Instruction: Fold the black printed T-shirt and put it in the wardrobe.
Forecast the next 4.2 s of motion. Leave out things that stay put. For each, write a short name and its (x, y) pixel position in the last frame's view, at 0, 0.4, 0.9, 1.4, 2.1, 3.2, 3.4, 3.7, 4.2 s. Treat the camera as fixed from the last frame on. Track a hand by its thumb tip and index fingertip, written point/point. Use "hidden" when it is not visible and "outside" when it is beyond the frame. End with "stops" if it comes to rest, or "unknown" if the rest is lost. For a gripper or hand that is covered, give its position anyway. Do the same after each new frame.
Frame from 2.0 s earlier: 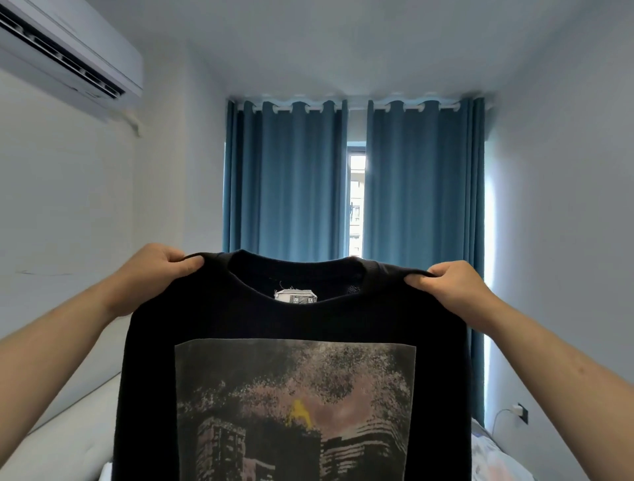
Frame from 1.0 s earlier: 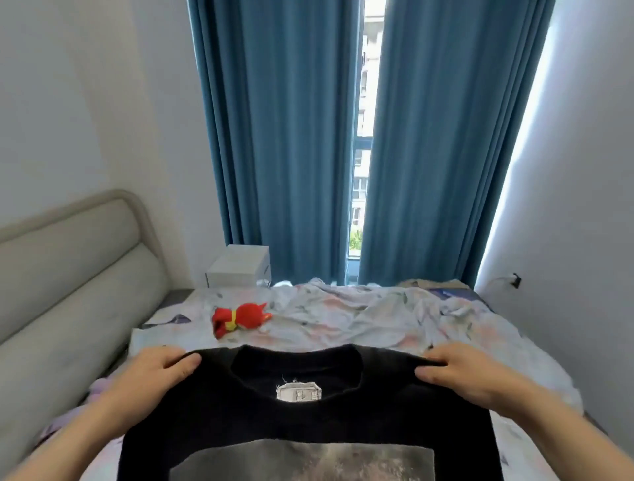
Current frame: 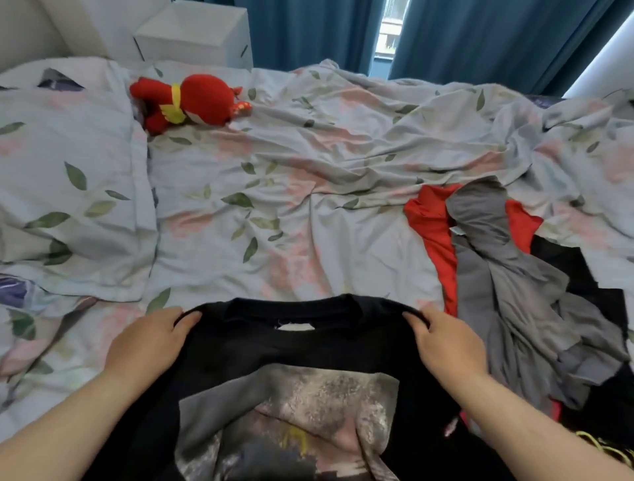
black printed long-sleeve shirt: (289, 422) (290, 386) (288, 335) (288, 300) (286, 309) (305, 352) (312, 347) (341, 340) (394, 329)
left hand: (195, 308)/(185, 335) (210, 286)/(198, 305) (215, 226)/(203, 238) (219, 213)/(208, 224) (216, 214)/(206, 219) (322, 295)/(311, 275) (322, 296)/(309, 276) (401, 286)/(393, 259) (435, 309)/(411, 277)
right hand: (408, 310)/(418, 326) (396, 300)/(406, 314) (382, 243)/(394, 251) (378, 221)/(389, 229) (318, 264)/(327, 238) (499, 415)/(504, 437) (606, 368)/(626, 395) outside outside

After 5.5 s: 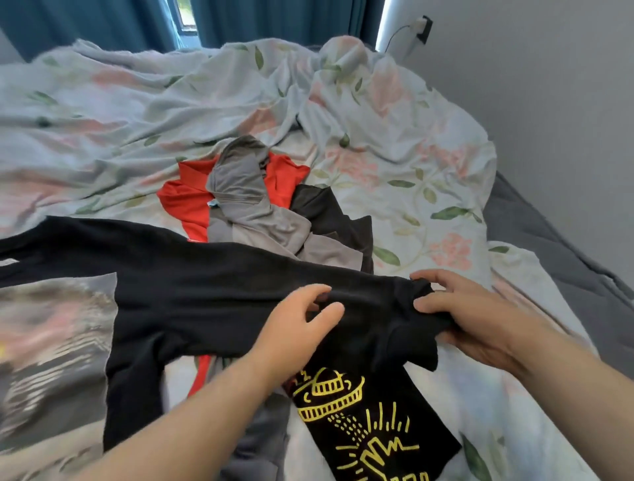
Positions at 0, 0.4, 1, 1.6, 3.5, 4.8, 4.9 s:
black printed long-sleeve shirt: (94, 362) outside outside outside outside outside outside
left hand: (341, 299)/(338, 291) (183, 306)/(201, 298) outside outside outside outside outside
right hand: (416, 308)/(405, 280) (227, 277)/(214, 274) (79, 336)/(96, 303) (95, 331)/(122, 291) outside (54, 310)/(67, 320) (87, 322)/(95, 319)

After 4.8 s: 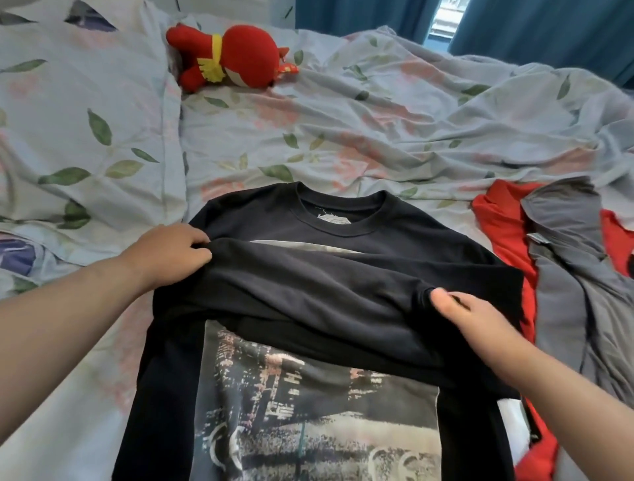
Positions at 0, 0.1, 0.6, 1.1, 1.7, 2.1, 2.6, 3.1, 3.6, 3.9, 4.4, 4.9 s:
black printed long-sleeve shirt: (322, 367) (322, 367) (327, 363) (325, 362) (324, 357) (327, 355) (324, 357) (328, 349) (322, 340) (325, 335) (336, 326) (337, 334)
left hand: (208, 254)/(211, 260) (211, 256)/(203, 260) (261, 284)/(238, 266) (199, 305)/(206, 290) (243, 316)/(185, 250) (224, 309)/(187, 259) (217, 198)/(212, 206) (274, 283)/(256, 248) (379, 278)/(353, 243) (400, 298)/(354, 240) (393, 298)/(351, 249) (392, 297)/(351, 250)
right hand: (425, 298)/(427, 311) (423, 316)/(431, 316) (469, 310)/(473, 313) (480, 311)/(481, 316) (428, 303)/(431, 301) (450, 263)/(459, 284) (453, 264)/(462, 288) (481, 305)/(480, 286) (476, 301)/(470, 292) (507, 270)/(502, 285) (491, 303)/(502, 305) (492, 298)/(511, 297)

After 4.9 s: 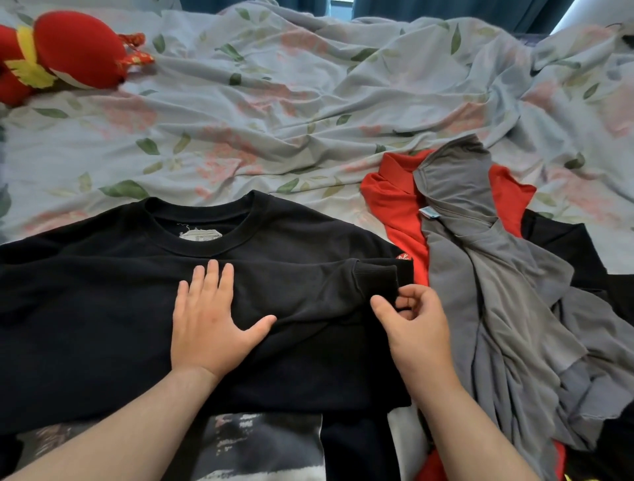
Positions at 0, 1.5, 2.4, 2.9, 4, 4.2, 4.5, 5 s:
black printed long-sleeve shirt: (193, 382) (204, 388) (198, 453) outside outside outside hidden outside
left hand: (271, 316)/(226, 267) (178, 324)/(152, 285) (112, 440)/(86, 392) outside unknown
right hand: (374, 296)/(395, 289) (328, 324)/(335, 286) (343, 458)/(356, 406) outside unknown

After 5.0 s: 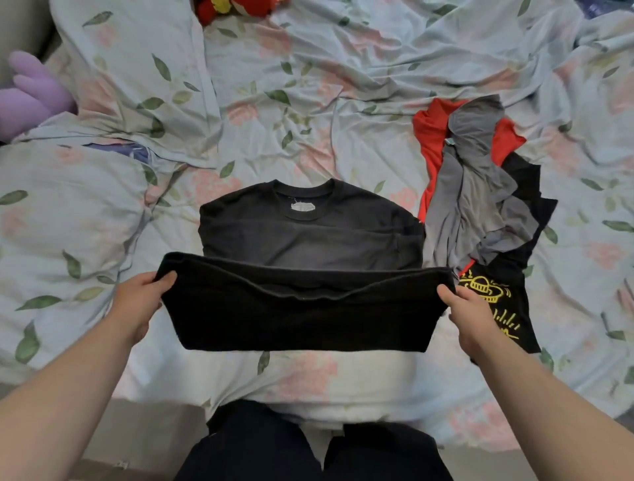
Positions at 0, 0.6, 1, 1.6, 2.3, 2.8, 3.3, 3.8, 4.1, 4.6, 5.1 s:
black printed long-sleeve shirt: (309, 273) (308, 251) (306, 250) (305, 251) (302, 250) (300, 270) (302, 383) (290, 274) (291, 260) (289, 261) (290, 256)
left hand: (175, 273)/(176, 274) (202, 188)/(201, 197) (208, 191)/(199, 199) (209, 191)/(200, 203) (220, 296)/(217, 308) (206, 307)/(207, 302) (150, 402)/(147, 394) (192, 218)/(193, 240) (201, 182)/(203, 200) (299, 275)/(281, 248) (317, 244)/(315, 241)
right hand: (439, 289)/(435, 288) (411, 184)/(410, 194) (403, 191)/(409, 200) (402, 192)/(408, 200) (393, 283)/(412, 285) (406, 295)/(408, 294) (458, 385)/(449, 363) (415, 221)/(395, 229) (392, 195)/(382, 204) (383, 251)/(382, 248) (343, 237)/(338, 205)

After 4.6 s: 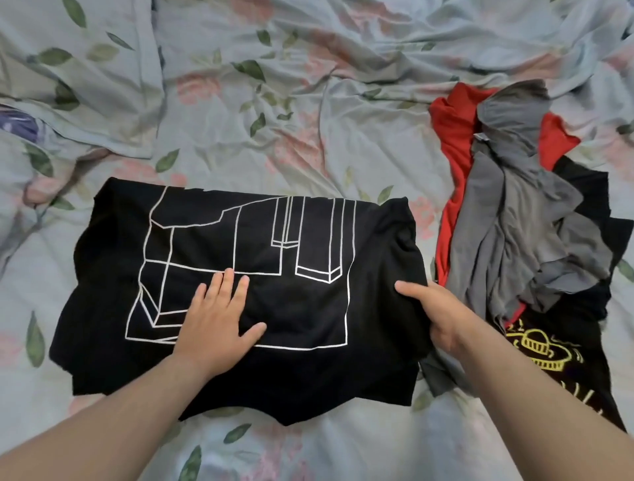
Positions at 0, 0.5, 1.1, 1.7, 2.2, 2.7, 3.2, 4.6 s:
black printed long-sleeve shirt: (246, 300) (239, 296) (161, 296) (150, 299) (162, 299) (170, 358) (181, 351) (205, 345)
left hand: (261, 321)/(238, 277) (287, 275)/(288, 268) (35, 302)/(106, 302) (88, 299)/(72, 280) (105, 328)/(99, 316) (61, 296)/(40, 297) (112, 231)/(119, 239) (85, 351)/(85, 358)
right hand: (392, 288)/(390, 282) (328, 267)/(320, 210) (140, 302)/(115, 283) (203, 305)/(192, 284) (197, 327)/(218, 316) (223, 384)/(229, 388) (241, 223)/(245, 235) (262, 301)/(306, 294)

